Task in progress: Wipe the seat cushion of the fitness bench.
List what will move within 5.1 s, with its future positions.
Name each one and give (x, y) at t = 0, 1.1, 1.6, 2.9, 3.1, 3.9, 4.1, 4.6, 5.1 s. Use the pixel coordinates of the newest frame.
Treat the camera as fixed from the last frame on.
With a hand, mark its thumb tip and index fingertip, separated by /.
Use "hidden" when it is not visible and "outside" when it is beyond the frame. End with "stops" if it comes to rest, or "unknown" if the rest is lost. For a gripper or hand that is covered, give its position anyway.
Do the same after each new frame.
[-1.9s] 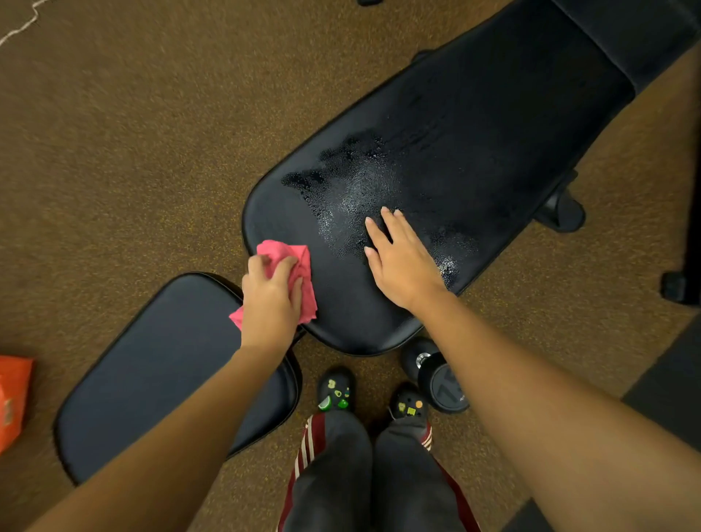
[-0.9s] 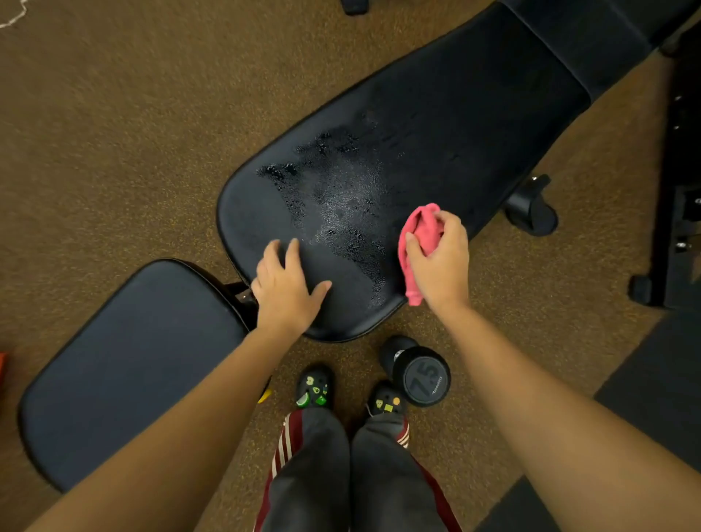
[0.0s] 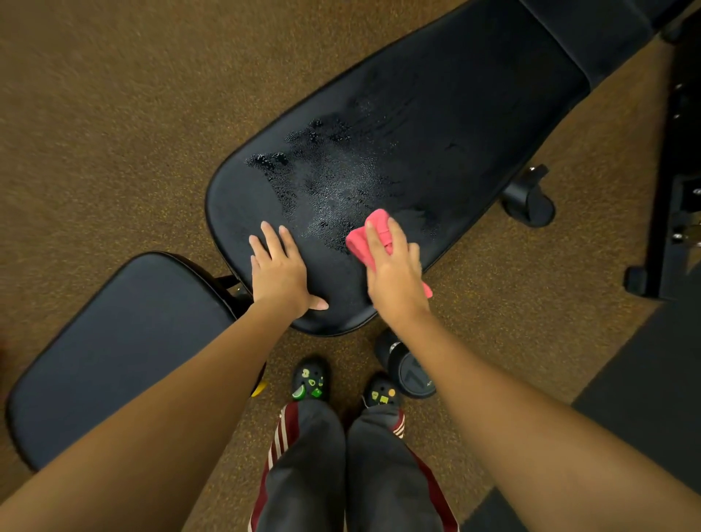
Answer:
pink cleaning cloth: (379, 246) (375, 239) (390, 233) (350, 206) (334, 234) (311, 219) (301, 190) (295, 185) (272, 160)
left hand: (328, 304)/(281, 225) (329, 307)/(279, 226) (330, 307)/(279, 227) (298, 264)/(252, 174) (298, 264)/(253, 175) (277, 259)/(226, 166) stops
right hand: (377, 262)/(369, 221) (377, 255)/(360, 212) (399, 253)/(386, 205) (349, 230)/(331, 186) (346, 260)/(312, 221) (318, 242)/(284, 200) (308, 208)/(277, 168) (299, 199)/(271, 157) (276, 169)/(243, 126)

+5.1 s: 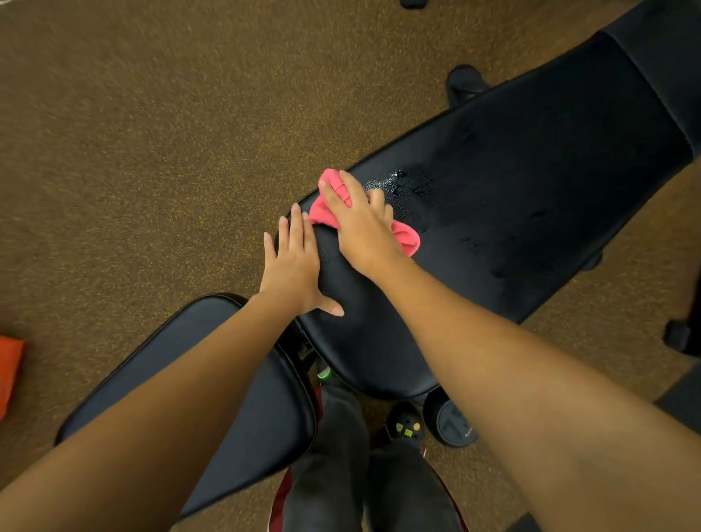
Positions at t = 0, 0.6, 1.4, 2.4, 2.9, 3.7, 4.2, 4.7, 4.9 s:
pink cleaning cloth: (350, 212) (349, 224) (357, 218) (386, 288) (479, 292) (448, 170) (467, 204) (446, 169) (453, 181)
left hand: (344, 312)/(304, 212) (344, 314)/(301, 213) (266, 226)/(249, 210) (347, 226)/(328, 209) (524, 289)/(463, 221) (446, 185)/(439, 141) (468, 237)/(475, 204) (450, 198)/(451, 162) (452, 213)/(456, 179)
right hand: (353, 221)/(325, 174) (353, 237)/(321, 190) (363, 236)/(339, 183) (387, 251)/(383, 241) (535, 234)/(497, 231) (522, 184)/(524, 167) (523, 174)/(535, 139) (524, 185)/(531, 149) (522, 185)/(530, 149)

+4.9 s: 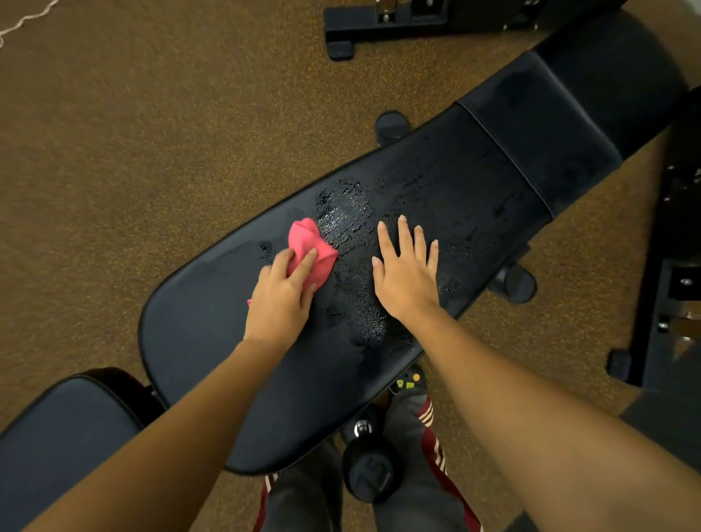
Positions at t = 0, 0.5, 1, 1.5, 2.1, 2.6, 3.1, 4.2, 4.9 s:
pink cleaning cloth: (307, 256) (282, 257) (255, 252) (283, 258) (301, 261) (274, 236) (318, 267) (366, 291) (368, 286)
left hand: (308, 286)/(310, 253) (289, 287)/(284, 254) (269, 269)/(250, 238) (299, 279)/(283, 252) (320, 283)/(295, 245) (292, 250)/(265, 216) (322, 290)/(307, 252) (367, 325)/(358, 277) (364, 318)/(359, 269)
right hand: (377, 255)/(384, 219) (377, 257)/(384, 221) (377, 257)/(384, 222) (378, 254)/(385, 222) (378, 255)/(385, 223) (378, 256)/(384, 223) (381, 258)/(385, 225) (388, 259)/(388, 229) (397, 263)/(401, 239)

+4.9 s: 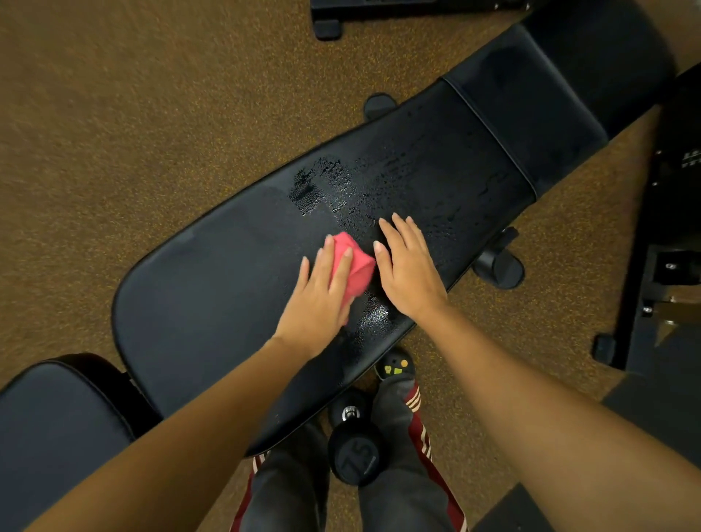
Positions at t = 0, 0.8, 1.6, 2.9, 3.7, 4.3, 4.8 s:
pink cleaning cloth: (349, 267) (378, 294) (391, 306) (397, 308) (394, 309) (431, 269) (455, 243)
left hand: (346, 299)/(340, 249) (374, 327)/(374, 276) (391, 329)/(383, 277) (321, 291)/(282, 246) (321, 292)/(282, 247) (318, 292)/(281, 247) (408, 295)/(385, 222)
right hand: (378, 242)/(383, 218) (415, 248)/(420, 224) (432, 264)/(441, 250) (388, 330)/(386, 288) (382, 340)/(382, 292) (423, 290)/(424, 246) (455, 265)/(452, 221)

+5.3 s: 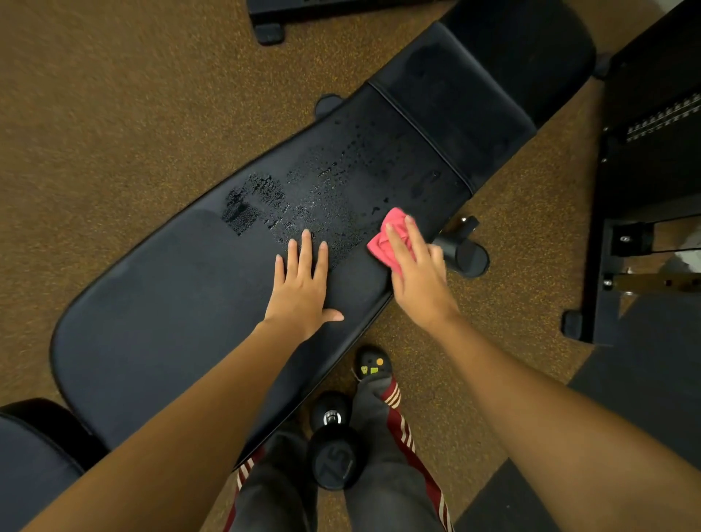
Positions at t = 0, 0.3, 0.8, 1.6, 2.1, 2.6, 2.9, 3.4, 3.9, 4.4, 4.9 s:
pink cleaning cloth: (394, 241) (403, 236) (408, 208) (359, 219) (351, 227) (346, 230) (329, 252) (326, 259) (309, 219) (308, 215) (314, 224)
left hand: (346, 310)/(320, 238) (345, 310)/(320, 238) (346, 310)/(321, 237) (309, 284)/(256, 213) (309, 289)/(258, 218) (309, 286)/(258, 216) (309, 285)/(258, 214) (304, 308)/(259, 236) (318, 198)/(287, 165) (306, 250)/(306, 208) (309, 247)/(313, 218)
right hand: (397, 263)/(391, 223) (396, 259)/(398, 216) (402, 223)/(409, 186) (346, 238)/(348, 190) (347, 254)/(334, 206) (343, 257)/(330, 209) (336, 283)/(311, 235) (320, 279)/(302, 239) (336, 189)/(296, 202) (354, 208)/(354, 174) (352, 213)/(354, 180)

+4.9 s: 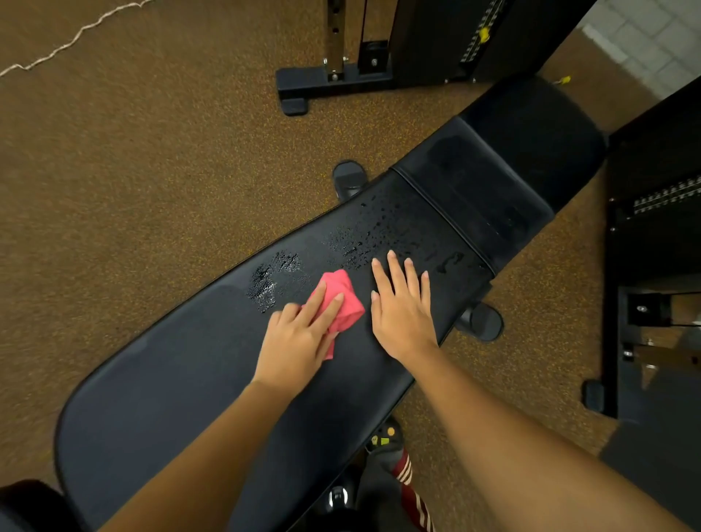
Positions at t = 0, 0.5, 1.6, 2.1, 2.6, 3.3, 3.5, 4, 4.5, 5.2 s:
pink cleaning cloth: (338, 305) (320, 279) (267, 286) (253, 287) (193, 298) (331, 295) (363, 276) (371, 223) (366, 216) (350, 239)
left hand: (333, 329)/(337, 298) (320, 309)/(317, 275) (277, 309)/(265, 281) (267, 308)/(251, 282) (206, 306)/(178, 284) (297, 287)/(302, 254) (319, 292)/(288, 227) (331, 301)/(297, 217) (334, 302)/(282, 222) (333, 302)/(285, 223)
right hand: (376, 293)/(378, 260) (376, 291)/(378, 265) (370, 291)/(379, 262) (370, 288)/(380, 257) (365, 289)/(367, 253) (319, 270)/(337, 243) (345, 289)/(355, 248) (356, 233)/(355, 193) (355, 225)/(352, 183) (343, 256)/(328, 219)

